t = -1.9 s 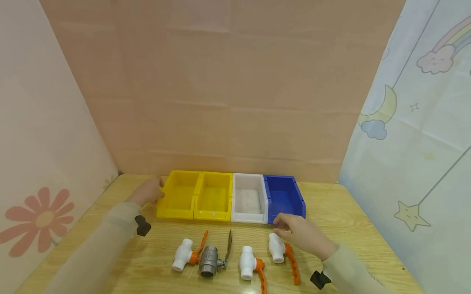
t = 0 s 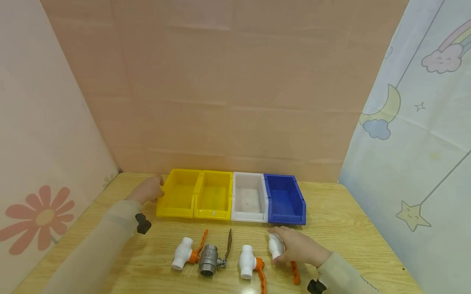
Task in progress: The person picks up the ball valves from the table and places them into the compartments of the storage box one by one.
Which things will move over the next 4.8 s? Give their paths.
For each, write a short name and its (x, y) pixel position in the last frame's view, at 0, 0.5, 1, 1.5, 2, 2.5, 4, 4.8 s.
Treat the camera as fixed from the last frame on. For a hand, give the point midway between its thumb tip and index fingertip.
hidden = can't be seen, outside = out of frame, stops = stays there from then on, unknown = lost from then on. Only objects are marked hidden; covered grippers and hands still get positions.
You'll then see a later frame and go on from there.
white plastic ball valve with orange handle: (277, 247) (279, 242) (282, 228) (281, 211) (283, 193) (286, 180) (278, 193) (276, 195)
right hand: (274, 250) (276, 245) (279, 230) (279, 213) (281, 194) (285, 179) (279, 195) (277, 198)

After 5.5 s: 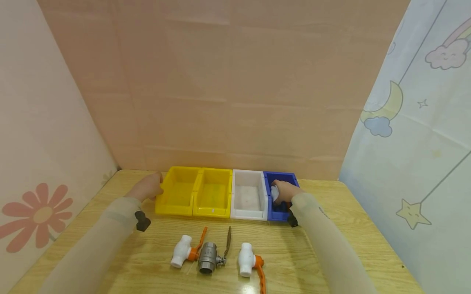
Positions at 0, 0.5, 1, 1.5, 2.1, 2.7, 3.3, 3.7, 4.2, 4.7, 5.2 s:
white plastic ball valve with orange handle: (248, 260) (248, 260) (248, 260) (248, 260) (248, 260) (248, 260) (247, 260) (247, 260) (247, 261) (247, 261) (257, 271)
left hand: (163, 189) (163, 189) (163, 189) (163, 189) (163, 189) (163, 189) (163, 189) (163, 189) (163, 189) (163, 189) (166, 199)
right hand: (277, 197) (278, 196) (278, 190) (271, 183) (251, 233) (245, 257) (244, 265) (243, 265) (243, 266) (243, 267) (256, 281)

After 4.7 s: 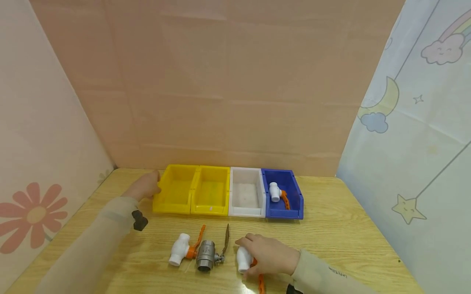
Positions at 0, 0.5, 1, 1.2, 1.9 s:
white plastic ball valve with orange handle: (245, 258) (258, 270) (259, 268) (259, 262) (259, 226)
left hand: (161, 188) (164, 198) stops
right hand: (242, 264) (255, 278) (256, 274) (257, 268) (256, 231)

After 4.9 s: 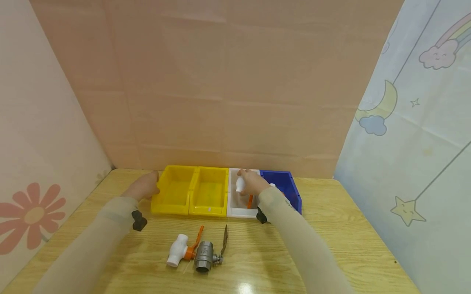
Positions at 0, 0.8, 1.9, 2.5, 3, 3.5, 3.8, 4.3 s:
right hand: (241, 186) (237, 187) (236, 190) (237, 190) (239, 179) (271, 178) (297, 181) (304, 195)

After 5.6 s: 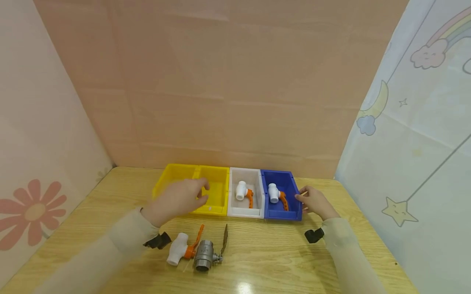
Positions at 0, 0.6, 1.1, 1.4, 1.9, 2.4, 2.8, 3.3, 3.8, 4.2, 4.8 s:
steel ball valve with lever handle: (207, 255) (207, 255) (207, 255) (208, 256) (208, 256) (208, 257) (208, 257) (208, 256) (209, 252) (210, 232) (208, 202)
left hand: (209, 198) (221, 242) (220, 259) (217, 268) (217, 268) (217, 268) (215, 268) (213, 269) (212, 266) (210, 245) (208, 213)

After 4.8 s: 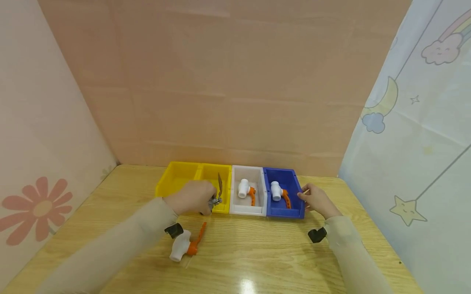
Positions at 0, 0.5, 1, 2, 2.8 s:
steel ball valve with lever handle: (210, 200) (210, 189) (211, 189) (214, 190) (215, 193)
left hand: (210, 212) (211, 200) (211, 197) (214, 199) (214, 200)

